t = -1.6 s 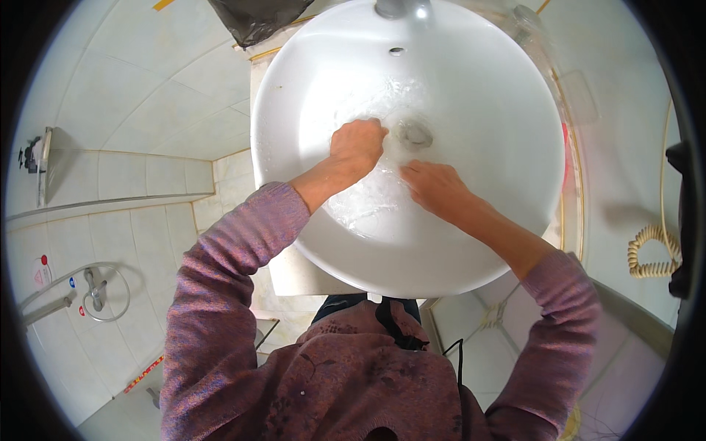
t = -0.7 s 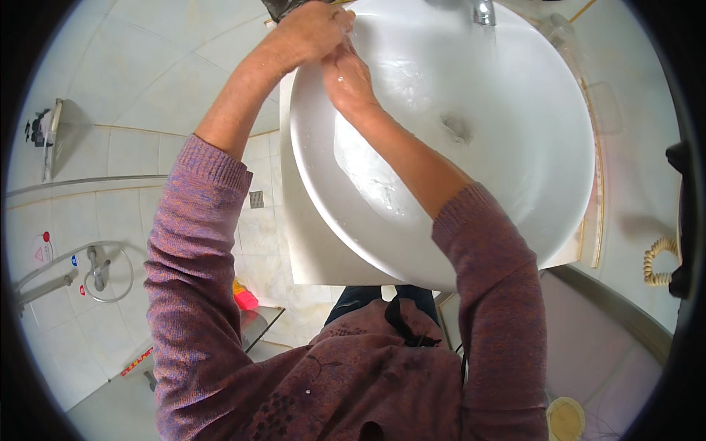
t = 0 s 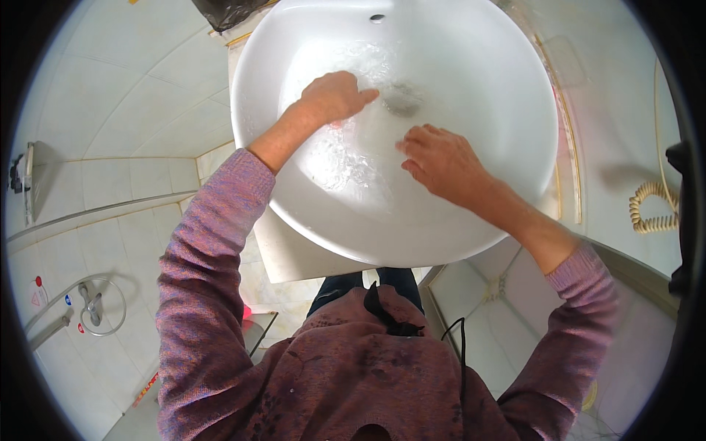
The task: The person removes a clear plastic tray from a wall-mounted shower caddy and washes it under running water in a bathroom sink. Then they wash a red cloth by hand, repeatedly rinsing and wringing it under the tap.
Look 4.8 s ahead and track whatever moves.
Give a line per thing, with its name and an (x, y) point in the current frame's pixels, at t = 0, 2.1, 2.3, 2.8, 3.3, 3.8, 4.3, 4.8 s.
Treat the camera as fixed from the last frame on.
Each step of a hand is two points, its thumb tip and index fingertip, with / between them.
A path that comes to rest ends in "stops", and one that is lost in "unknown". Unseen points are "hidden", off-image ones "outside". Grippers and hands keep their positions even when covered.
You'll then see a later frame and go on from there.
clear plastic tray: (370, 138) (382, 114) (382, 114) (375, 117) (369, 118) (369, 117) (368, 117) (362, 113)
left hand: (371, 91)/(346, 107) (345, 93)/(339, 101) (349, 92)/(343, 98) (348, 84)/(339, 91) (341, 90)/(336, 92) (342, 93)/(338, 86) (343, 80)/(331, 87) (337, 77)/(328, 82)
right hand: (407, 174)/(401, 152) (415, 146)/(406, 122) (389, 127)/(384, 108) (400, 162)/(382, 132) (376, 147)/(356, 120) (380, 136)/(364, 101) (409, 147)/(395, 131) (380, 138)/(370, 127)

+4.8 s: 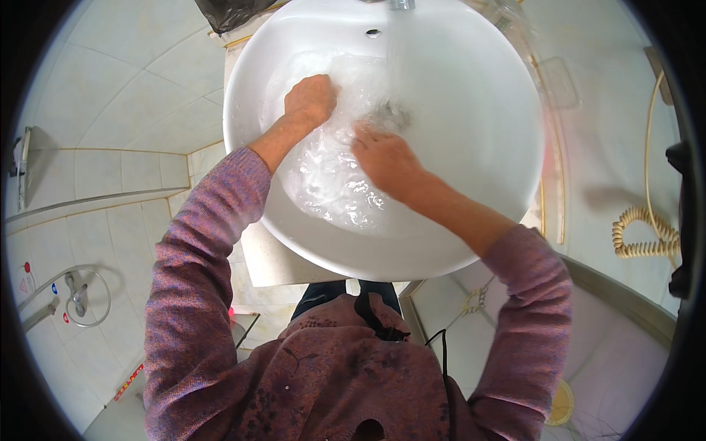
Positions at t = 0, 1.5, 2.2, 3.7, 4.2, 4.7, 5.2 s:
clear plastic tray: (353, 127) (358, 124) (365, 124) (357, 138) (367, 122) (370, 124) (384, 109)
left hand: (331, 89)/(322, 94) (335, 92)/(324, 96) (336, 94)/(326, 109) (347, 116)/(350, 122) (341, 105)/(331, 116) (343, 104)/(336, 118) (336, 90)/(334, 102)
right hand: (368, 153)/(360, 141) (392, 147)/(389, 146) (407, 132)/(401, 127) (397, 140)/(397, 144) (413, 136)/(402, 114) (387, 148)/(372, 128) (432, 151)/(425, 138)

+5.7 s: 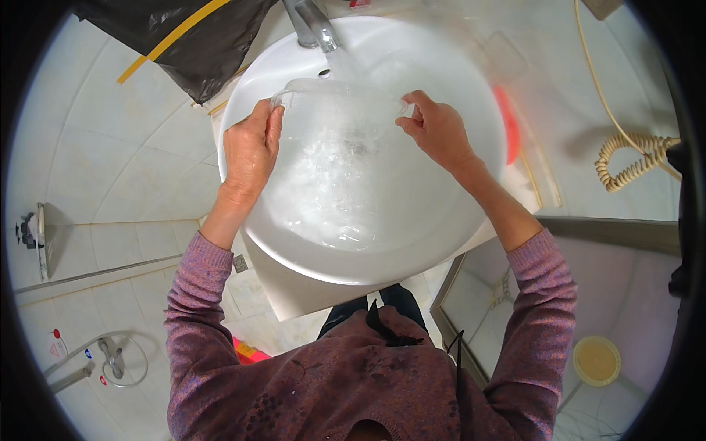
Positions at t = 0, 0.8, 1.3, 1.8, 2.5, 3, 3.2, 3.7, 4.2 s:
clear plastic tray: (342, 108) (343, 136) (336, 138) (353, 105) (352, 118) (300, 137) (304, 138) (318, 156) (459, 31)
left hand: (280, 109)/(270, 119) (272, 145)/(296, 121) (266, 146)/(280, 113) (368, 111)/(350, 93) (347, 157)/(337, 93) (303, 176)/(271, 103) (286, 179)/(258, 124) (273, 152)/(283, 151) (255, 187)/(252, 178)
right hand: (404, 120)/(406, 105) (408, 121)/(394, 113) (398, 118)/(386, 115) (375, 100)/(367, 101) (374, 93)/(368, 100) (320, 96)/(311, 104) (338, 100)/(323, 105) (363, 127)/(361, 136) (522, 25)/(515, 35)

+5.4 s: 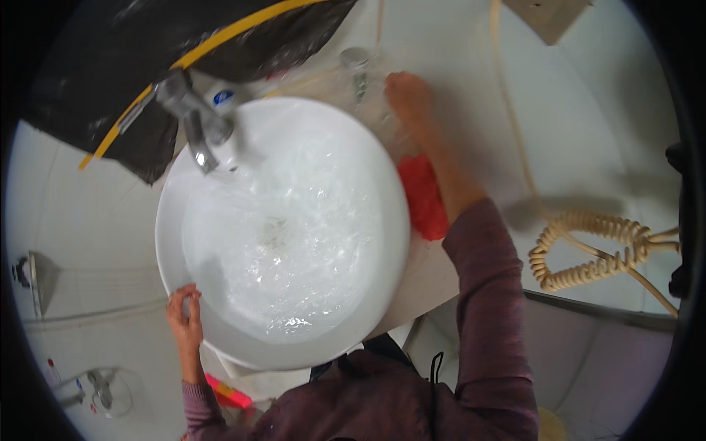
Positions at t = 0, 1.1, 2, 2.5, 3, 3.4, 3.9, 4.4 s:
thin red plastic cloth: (424, 198) (424, 198) (424, 198) (465, 195) (323, 207) (279, 235) (284, 229) (271, 241)
left hand: (192, 295)/(193, 290) (205, 293)/(204, 287) (203, 294)/(202, 286) (205, 289)/(203, 278) (231, 219)/(249, 201) (273, 261)/(255, 198) (265, 247)/(269, 219) (250, 223)/(269, 228)
right hand: (390, 84)/(390, 85) (300, 227)/(296, 226) (443, 207)/(453, 192) (472, 228)/(468, 218) (375, 235)/(376, 227) (306, 266)/(285, 227) (309, 246)/(299, 226) (281, 228)/(278, 210)

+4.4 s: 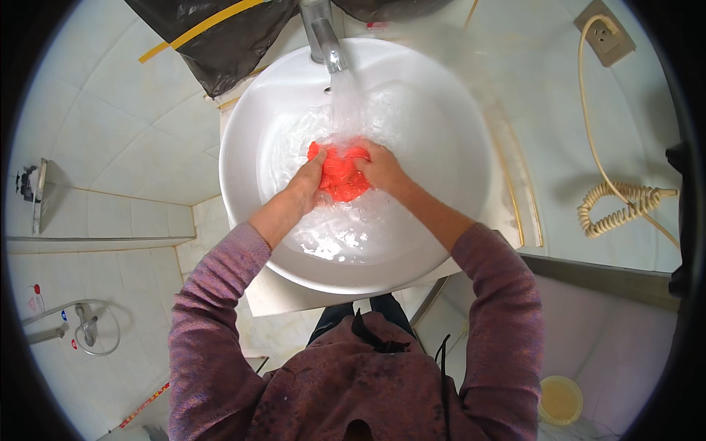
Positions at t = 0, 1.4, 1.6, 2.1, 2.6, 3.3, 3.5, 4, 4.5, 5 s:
thin red plastic cloth: (342, 171) (346, 176) (354, 160) (323, 176) (345, 158) (350, 163) (349, 170) (348, 176) (319, 184) (357, 157)
left hand: (323, 149)/(337, 160) (333, 154)/(343, 165) (316, 149)/(326, 160) (336, 150)/(349, 159) (321, 156)/(329, 154) (325, 144)/(340, 151) (325, 147)/(339, 146) (333, 141)/(343, 143) (331, 146)/(345, 149) (325, 147)/(332, 154)
right hand: (355, 160)/(353, 144) (348, 152)/(352, 145) (378, 137)/(385, 131) (319, 165)/(313, 155) (363, 152)/(367, 133) (355, 141)/(372, 144) (347, 147)/(350, 149) (355, 136)/(354, 133) (304, 169)/(302, 163) (383, 129)/(397, 127)

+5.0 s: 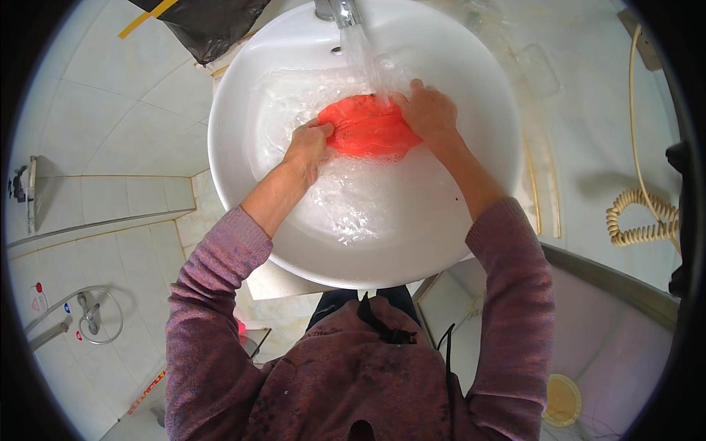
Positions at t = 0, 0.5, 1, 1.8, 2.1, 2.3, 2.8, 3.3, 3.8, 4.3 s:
thin red plastic cloth: (367, 127) (348, 151) (352, 135) (359, 117) (350, 125) (353, 133) (364, 126) (365, 135) (369, 150) (394, 143)
left hand: (330, 115)/(339, 122) (342, 117)/(359, 122) (327, 105)/(345, 112) (304, 104)/(314, 91) (293, 89)/(312, 86) (299, 91)/(327, 85) (317, 99)/(324, 93) (315, 96)/(317, 104) (344, 154)/(335, 122) (357, 163)/(366, 133)
right hand: (398, 96)/(412, 95) (320, 124)/(327, 133) (360, 113)/(360, 120) (416, 112)/(415, 111) (416, 147)/(417, 138) (379, 116)/(380, 103) (405, 82)/(399, 93) (401, 82)/(398, 91) (389, 169)/(379, 135) (403, 108)/(391, 115)

